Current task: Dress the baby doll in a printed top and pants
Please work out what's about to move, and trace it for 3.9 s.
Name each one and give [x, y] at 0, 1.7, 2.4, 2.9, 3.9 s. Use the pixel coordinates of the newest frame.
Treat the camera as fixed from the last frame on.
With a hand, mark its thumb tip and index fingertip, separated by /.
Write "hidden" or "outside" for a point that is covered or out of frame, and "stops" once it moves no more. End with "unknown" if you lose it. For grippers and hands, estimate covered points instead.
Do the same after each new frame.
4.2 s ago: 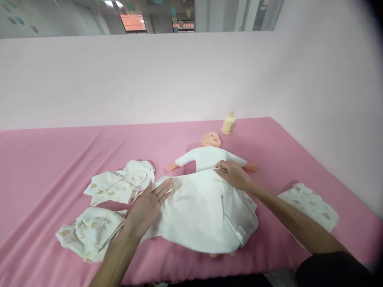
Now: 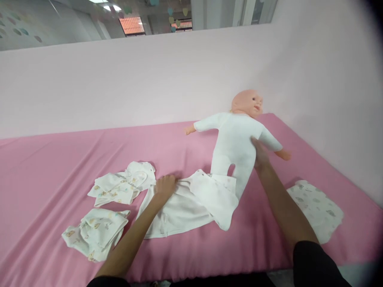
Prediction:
baby doll with white cloth body: [236, 145] [249, 140] [239, 146] [230, 152] [212, 166]
white printed baby top: [191, 203] [203, 191] [194, 190] [197, 179] [171, 186]
left hand: [177, 177]/[174, 182] [230, 151]/[230, 151] [192, 162]/[185, 165] [200, 158]/[203, 148] [195, 149]/[206, 147]
right hand: [250, 137]/[243, 136] [269, 134]/[260, 127] [255, 136]/[250, 131] [243, 141]/[236, 138] [218, 158]/[216, 152]

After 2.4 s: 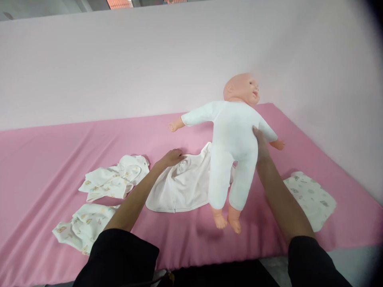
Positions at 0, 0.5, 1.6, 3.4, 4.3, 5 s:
baby doll with white cloth body: [235, 138] [226, 144] [206, 159] [212, 165] [213, 158] [214, 154]
white printed baby top: [189, 183] [190, 173] [156, 183] [156, 183] [156, 183] [177, 180]
left hand: [187, 155]/[180, 157] [195, 150]/[198, 141] [188, 141]/[201, 139] [196, 150]/[202, 151] [197, 154]/[200, 154] [166, 161]/[164, 158]
right hand: [252, 126]/[247, 121] [240, 132]/[232, 129] [213, 151]/[211, 144] unknown

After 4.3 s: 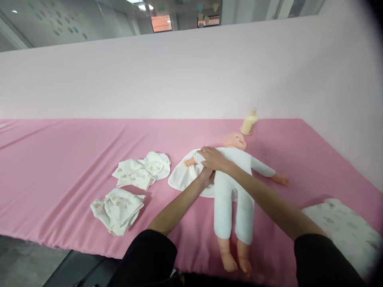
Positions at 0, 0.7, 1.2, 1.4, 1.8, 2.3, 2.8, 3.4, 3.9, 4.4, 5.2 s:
baby doll with white cloth body: [236, 166] [236, 162] [235, 163] [236, 162] [236, 163] [232, 174] [233, 174] [232, 175] stops
white printed baby top: [190, 175] [201, 180] [195, 179] [195, 178] [200, 177] [200, 175] [203, 169] [205, 164] stops
left hand: [220, 159]/[222, 160] [187, 161]/[185, 159] [187, 148]/[183, 153] [200, 151]/[195, 156] [197, 152]/[194, 154] [196, 149]/[194, 153] [211, 140]/[209, 142] [205, 150]/[203, 148] [210, 140]/[209, 145] [208, 144]/[208, 148] [202, 149]/[200, 152]
right hand: [204, 160]/[199, 155] [201, 160]/[197, 153] [199, 161]/[196, 156] [198, 162]/[198, 158] [203, 159]/[201, 158] [208, 162]/[206, 155] [214, 157]/[211, 154] [212, 156]/[210, 151] [217, 155]/[213, 155] stops

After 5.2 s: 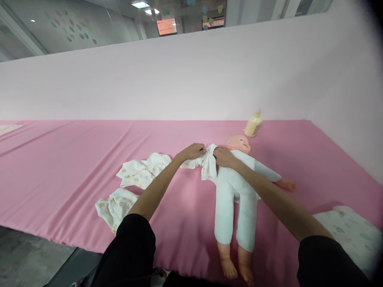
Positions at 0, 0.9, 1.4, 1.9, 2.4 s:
left hand: [205, 151]/[203, 154] [218, 169]/[216, 169] [210, 155]/[208, 152] [215, 150]/[213, 156] [225, 145]/[225, 150]

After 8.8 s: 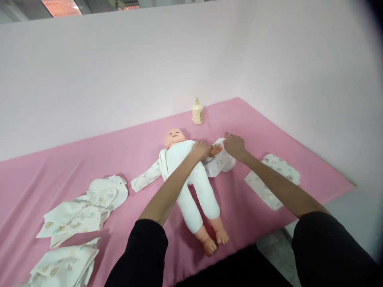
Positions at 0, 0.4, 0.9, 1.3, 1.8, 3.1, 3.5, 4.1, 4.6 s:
white printed baby top: [215, 163] [215, 165] [216, 164] [216, 163] [212, 161] [178, 169] [177, 168] [180, 169] [177, 171]
left hand: [214, 157]/[209, 151] [216, 157]/[210, 151] [209, 156]/[211, 149] [209, 150]/[211, 145] [196, 153]/[194, 147] [172, 148]/[166, 152] [170, 146]/[170, 149] [175, 143]/[174, 146] [172, 146]/[175, 148]
right hand: [228, 141]/[226, 140] [221, 143]/[219, 142] [223, 142]/[222, 141] [222, 143]/[224, 146] [214, 144]/[219, 148] [190, 142]/[194, 144] unknown

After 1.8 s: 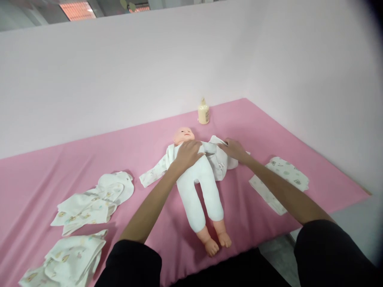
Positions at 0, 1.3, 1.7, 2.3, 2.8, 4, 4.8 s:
white printed baby top: [217, 161] [184, 168] [183, 167] [186, 168] [182, 169] [181, 164] [184, 171]
left hand: [202, 153]/[200, 147] [178, 147]/[172, 151] [176, 145]/[176, 148] [181, 142]/[180, 145] [178, 145]/[181, 147] [188, 176]/[175, 160] [179, 192]/[176, 184]
right hand: [220, 144]/[225, 148] [195, 142]/[199, 143] unknown

